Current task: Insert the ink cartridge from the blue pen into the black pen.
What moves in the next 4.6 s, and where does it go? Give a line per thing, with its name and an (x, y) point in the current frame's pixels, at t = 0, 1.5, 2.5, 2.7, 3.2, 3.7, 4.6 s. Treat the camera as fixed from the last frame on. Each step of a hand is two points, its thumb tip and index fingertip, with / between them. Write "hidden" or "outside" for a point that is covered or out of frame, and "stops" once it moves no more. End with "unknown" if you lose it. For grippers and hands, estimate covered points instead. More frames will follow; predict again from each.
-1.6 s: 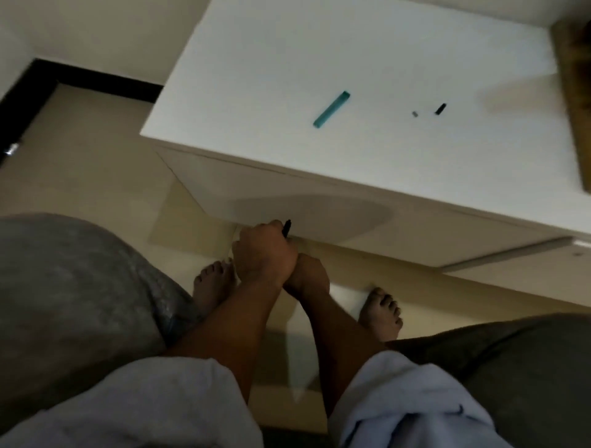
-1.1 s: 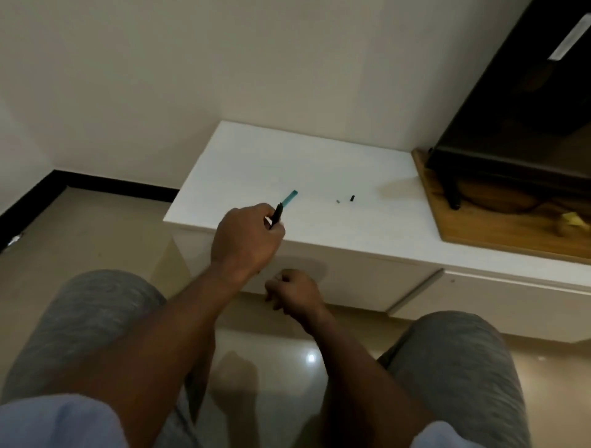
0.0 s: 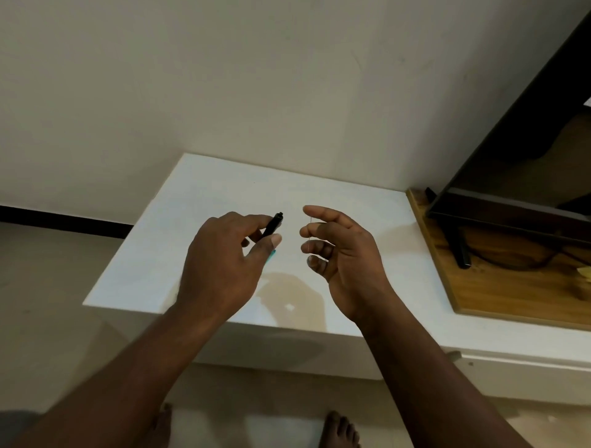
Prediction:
black mechanical pencil: (269, 230) (267, 244) (270, 241) (276, 239) (291, 250) stops
left hand: (275, 230)/(271, 215) (273, 245)/(273, 226) (278, 245)/(275, 226) (283, 246)/(281, 230) (281, 258)/(286, 246) stops
right hand: (313, 232)/(303, 212) (318, 221)/(320, 213) (296, 234)/(293, 216) (292, 234)/(291, 218) (300, 227)/(306, 209) (298, 229)/(301, 211) (301, 227)/(307, 204)

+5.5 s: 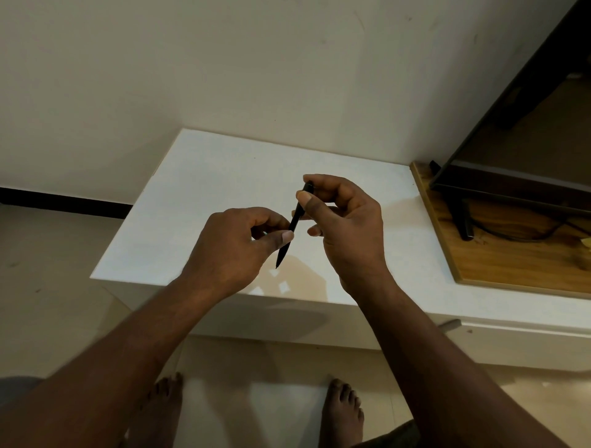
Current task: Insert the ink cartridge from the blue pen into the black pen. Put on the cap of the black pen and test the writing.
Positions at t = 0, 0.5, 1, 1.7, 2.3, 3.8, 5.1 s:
right hand: (306, 195)/(308, 178) (302, 199)/(304, 182) (339, 203)/(338, 201) (337, 240)/(334, 240) (324, 192)/(314, 185) (321, 199)/(312, 202) (317, 197)/(313, 205)

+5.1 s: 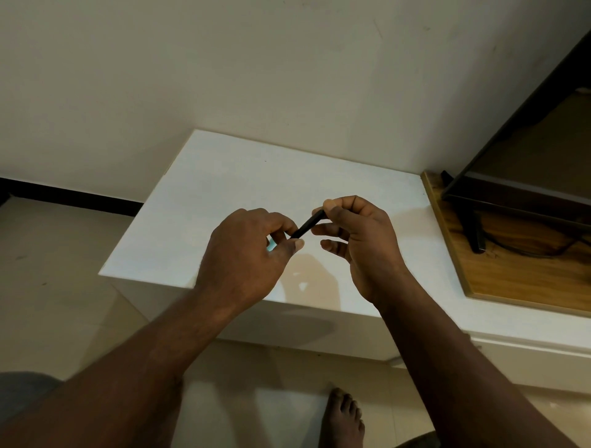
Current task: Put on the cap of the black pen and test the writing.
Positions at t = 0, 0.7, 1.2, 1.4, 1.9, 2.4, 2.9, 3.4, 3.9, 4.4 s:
right hand: (329, 203)/(325, 211) (333, 204)/(318, 204) (318, 206)/(323, 213) (327, 198)/(321, 205) (321, 205)/(319, 210) (319, 209)/(317, 211) (323, 208)/(316, 207) (325, 205)/(319, 207) (347, 187)/(340, 204) (356, 230)/(357, 233)

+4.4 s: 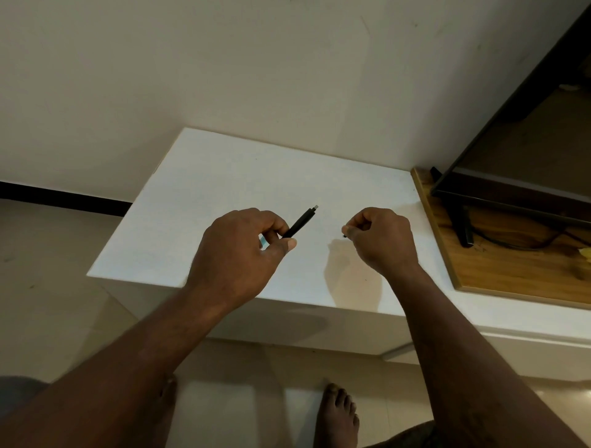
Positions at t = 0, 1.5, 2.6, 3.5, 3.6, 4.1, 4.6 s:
small black end cap: (345, 236) (315, 207) hidden (317, 213) hidden hidden hidden
right hand: (347, 227)/(348, 229) (325, 203)/(319, 197) (314, 207)/(318, 225) (322, 204)/(318, 209) (319, 206)/(317, 214) (310, 207)/(316, 218) (308, 204)/(313, 218)

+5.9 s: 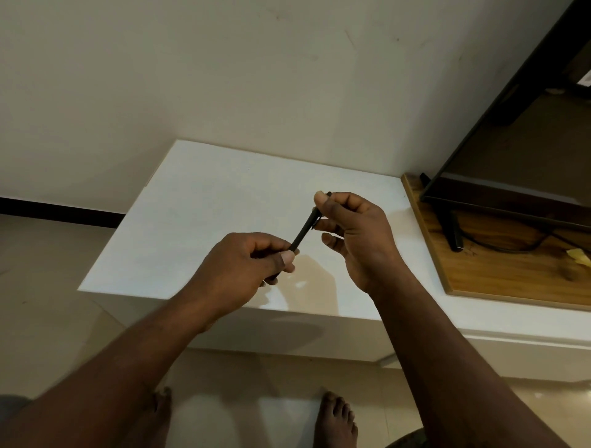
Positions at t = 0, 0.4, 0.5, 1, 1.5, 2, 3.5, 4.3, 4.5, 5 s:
black mechanical pencil: (299, 237) (313, 233) (329, 233) (345, 238) stops
small black end cap: (329, 195) (345, 188) (350, 186) (380, 199) (386, 201) stops
left hand: (286, 252)/(296, 249) (298, 257)/(300, 268) (300, 261)/(301, 271) (301, 265)/(307, 267) (304, 275)/(309, 268) (306, 282)/(309, 273) stops
right hand: (318, 195)/(319, 208) (340, 185)/(312, 206) (359, 179)/(328, 201) (385, 184)/(361, 226) (383, 187)/(368, 225) (381, 187)/(369, 225) (376, 191)/(369, 224) stops

